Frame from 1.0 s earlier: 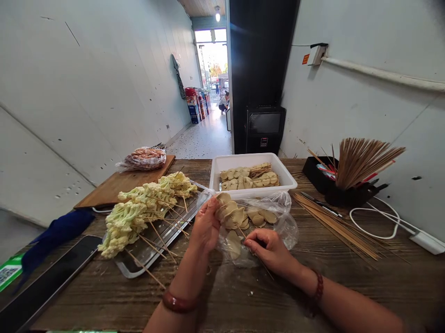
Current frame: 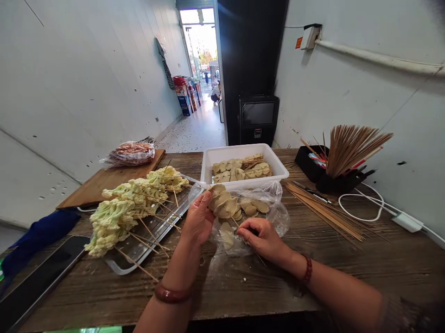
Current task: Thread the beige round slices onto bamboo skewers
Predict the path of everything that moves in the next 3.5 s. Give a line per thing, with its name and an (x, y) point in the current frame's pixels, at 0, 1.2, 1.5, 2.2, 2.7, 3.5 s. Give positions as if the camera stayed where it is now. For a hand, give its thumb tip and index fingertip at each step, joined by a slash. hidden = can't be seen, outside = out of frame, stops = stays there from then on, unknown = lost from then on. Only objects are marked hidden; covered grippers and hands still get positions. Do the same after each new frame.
bamboo skewer with beige slices: (227, 209) (230, 208) (227, 213) (243, 190) (250, 176) (251, 176)
beige round slice: (227, 235) (227, 235) (227, 235) (227, 235) (226, 222) (224, 199)
left hand: (213, 193)/(216, 191) (217, 193)/(220, 190) (210, 192)/(210, 191) (215, 194)/(218, 194) (228, 225)/(235, 224) (220, 198)/(218, 194)
right hand: (239, 230)/(240, 238) (239, 229)/(240, 237) (239, 234)/(239, 242) (254, 213)/(251, 219) (266, 198)/(261, 200) (265, 200)/(259, 200)

